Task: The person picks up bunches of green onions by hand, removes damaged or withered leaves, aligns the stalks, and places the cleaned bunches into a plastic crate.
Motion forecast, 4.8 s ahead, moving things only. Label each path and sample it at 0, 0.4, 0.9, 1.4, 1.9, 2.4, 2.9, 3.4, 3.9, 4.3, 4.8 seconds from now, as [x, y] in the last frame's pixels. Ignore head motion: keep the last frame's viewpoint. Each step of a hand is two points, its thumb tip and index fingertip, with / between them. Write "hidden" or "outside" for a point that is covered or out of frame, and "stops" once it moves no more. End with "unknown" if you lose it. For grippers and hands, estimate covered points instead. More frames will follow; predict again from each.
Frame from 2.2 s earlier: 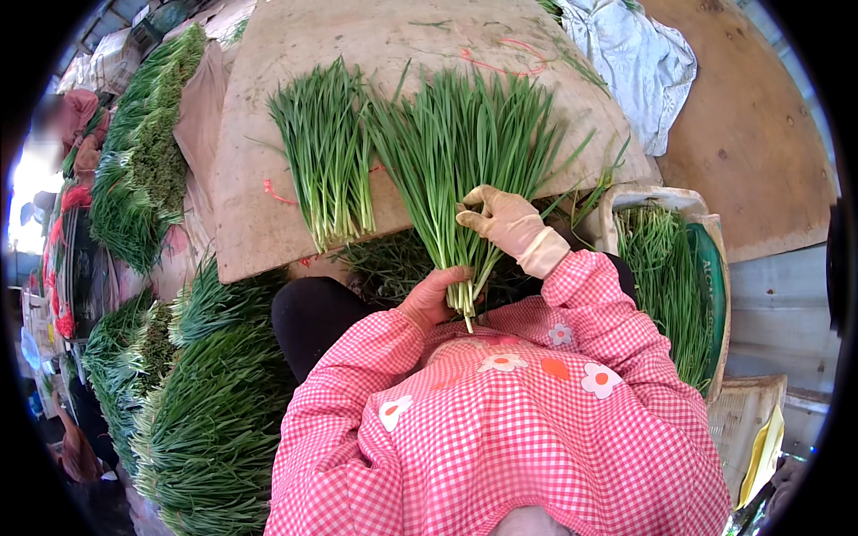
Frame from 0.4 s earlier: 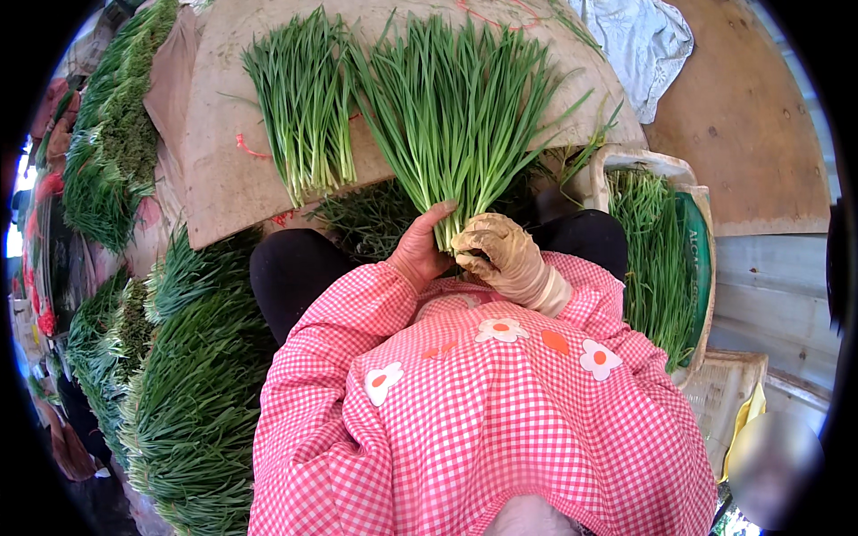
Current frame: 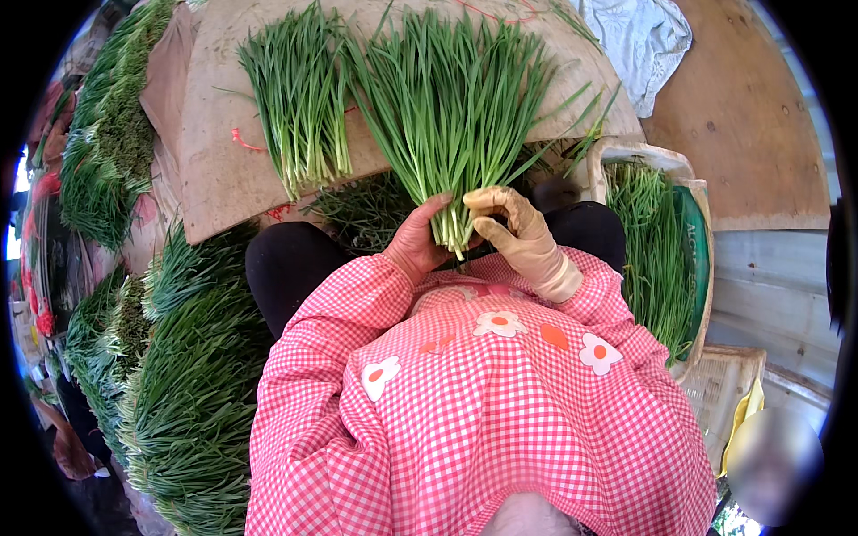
large bunch of green onions: [450, 121] [449, 113] [452, 115] [454, 111] [476, 94] [485, 128] [474, 127] [479, 128] [481, 132] [485, 130] [498, 110]
left hand: [444, 192]/[470, 195] [452, 196]/[478, 198] [458, 203]/[476, 205] [462, 205]/[475, 199] [460, 221]/[445, 176] [452, 216]/[457, 202] [469, 238]/[475, 222] [474, 247]/[476, 219] [474, 247]/[478, 225] [479, 239]/[480, 221] [473, 239]/[476, 218]
right hand: [481, 222]/[475, 201] [462, 218]/[453, 166] [462, 253]/[452, 209] [646, 298]/[635, 261] [433, 219]/[430, 184] [465, 204]/[446, 202] [465, 227]/[455, 228] [486, 191]/[486, 161] [634, 113]/[628, 109] [731, 242]/[708, 230] [509, 179]/[499, 158]

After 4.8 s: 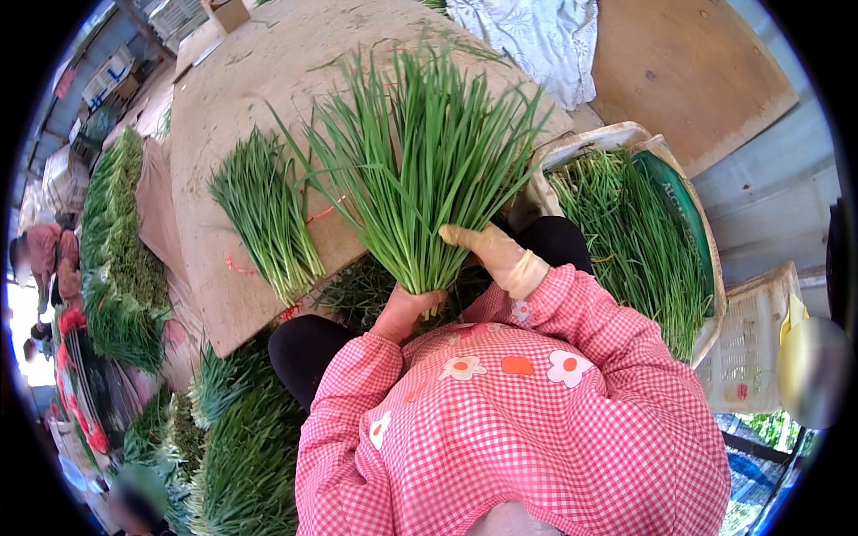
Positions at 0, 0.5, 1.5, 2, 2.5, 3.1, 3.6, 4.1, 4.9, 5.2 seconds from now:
large bunch of green onions: [421, 177] [423, 196] [425, 203] [409, 204] [401, 199] [406, 197] stops
left hand: [443, 293]/[442, 274] [443, 295]/[446, 274] [428, 278]/[448, 267] [403, 278]/[434, 261] [423, 274]/[445, 266] [429, 280]/[452, 271] [428, 276]/[451, 271] [431, 280]/[454, 269] stops
right hand: [447, 235]/[437, 218] [532, 165]/[526, 154] [467, 244]/[450, 237] [448, 249]/[430, 255] [468, 262]/[461, 261] [463, 234]/[448, 218] [446, 255]/[426, 244] [450, 246]/[436, 230] [428, 222]/[438, 224] [444, 225]/[454, 229]

